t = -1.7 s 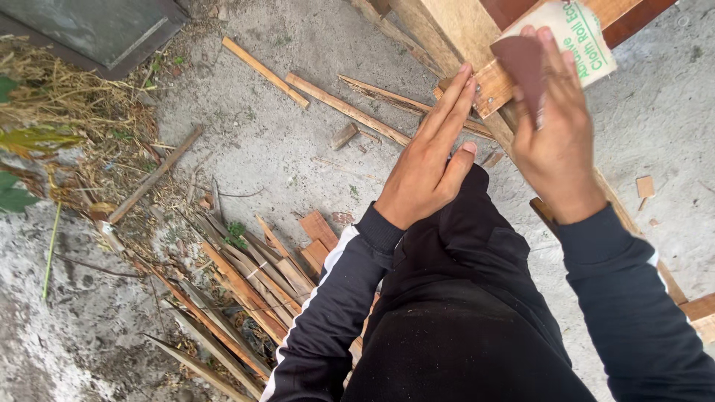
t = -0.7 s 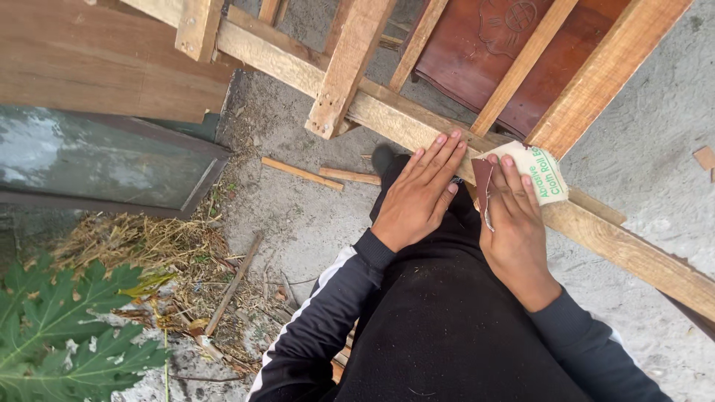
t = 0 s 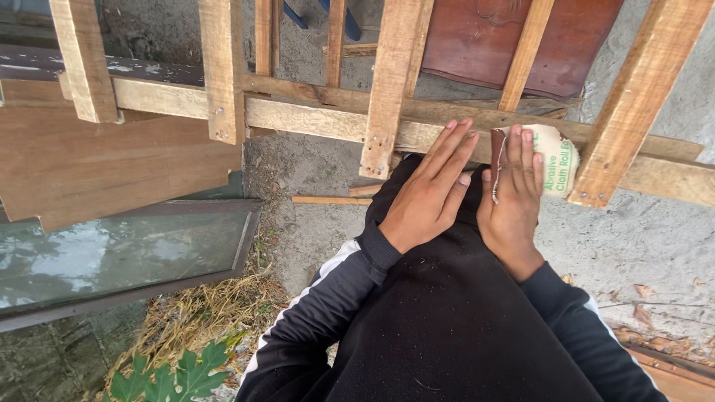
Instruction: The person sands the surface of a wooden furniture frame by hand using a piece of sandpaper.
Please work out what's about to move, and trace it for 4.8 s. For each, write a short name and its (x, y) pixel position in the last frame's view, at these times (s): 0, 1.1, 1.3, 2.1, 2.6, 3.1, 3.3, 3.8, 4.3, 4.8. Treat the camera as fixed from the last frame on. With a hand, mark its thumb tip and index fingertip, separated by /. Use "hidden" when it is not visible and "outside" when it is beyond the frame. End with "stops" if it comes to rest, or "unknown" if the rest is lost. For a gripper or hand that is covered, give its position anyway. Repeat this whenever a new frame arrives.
folded sandpaper with green print: (535, 162) (455, 135) (450, 125) (385, 133) (349, 121) (304, 120) (321, 126) (293, 108) (304, 103) (227, 103)
left hand: (468, 180)/(477, 133) (391, 155)/(391, 106) (384, 151)/(381, 98) (318, 141)/(320, 97) (271, 141)/(271, 95) (246, 130)/(237, 83) (248, 130)/(241, 88) (242, 123)/(237, 82) (219, 118)/(205, 77) (167, 125)/(178, 82)
right hand: (491, 172)/(512, 135) (429, 148)/(453, 122) (426, 138)/(429, 126) (353, 145)/(361, 113) (329, 132)/(336, 107) (286, 138)/(289, 102) (292, 127)/(304, 94) (271, 129)/(277, 95) (282, 122)/(285, 89) (198, 112)/(213, 75)

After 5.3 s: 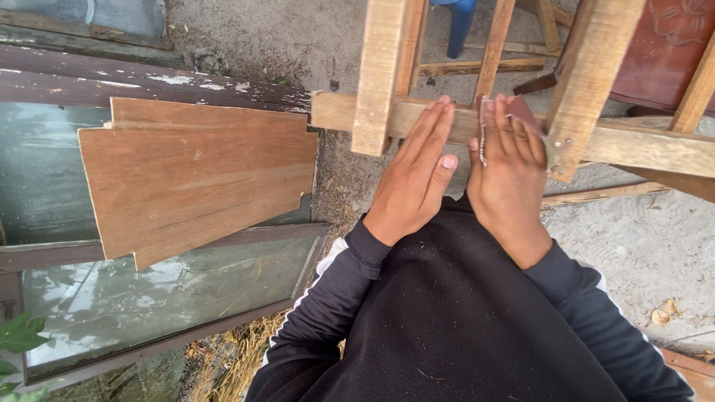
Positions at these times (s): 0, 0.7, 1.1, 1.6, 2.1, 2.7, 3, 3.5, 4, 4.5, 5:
folded sandpaper with green print: (514, 125) (479, 123) (457, 121) (392, 134) (393, 105) (397, 76) (390, 76) (398, 54) (389, 17) (387, 3) (377, 19)
left hand: (453, 156)/(448, 105) (386, 127)/(391, 78) (385, 126)/(380, 76) (358, 106)/(381, 56) (356, 55)/(395, 12) outside outside outside outside outside outside
right hand: (473, 144)/(485, 102) (434, 144)/(438, 103) (422, 149)/(413, 108) (369, 134)/(390, 98) (355, 103)/(386, 65) (354, 72)/(396, 29) (349, 66)/(400, 16) (354, 51)/outside outside outside outside/(422, 9)

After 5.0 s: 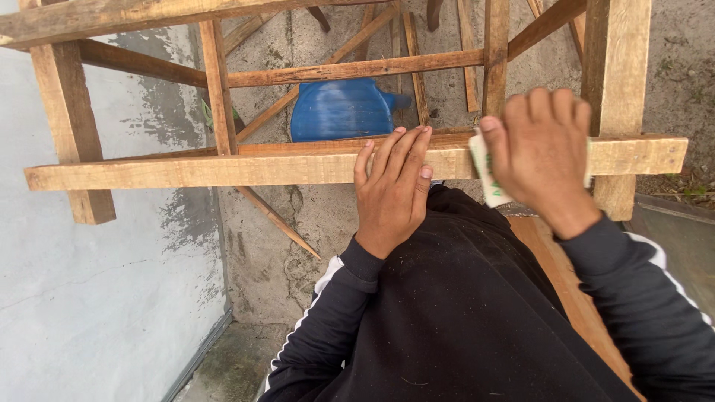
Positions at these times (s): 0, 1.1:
folded sandpaper with green print: (527, 165) (470, 166)
left hand: (425, 166)/(425, 130) (387, 148)/(385, 128)
right hand: (482, 118)/(503, 128) (432, 126)/(460, 141)

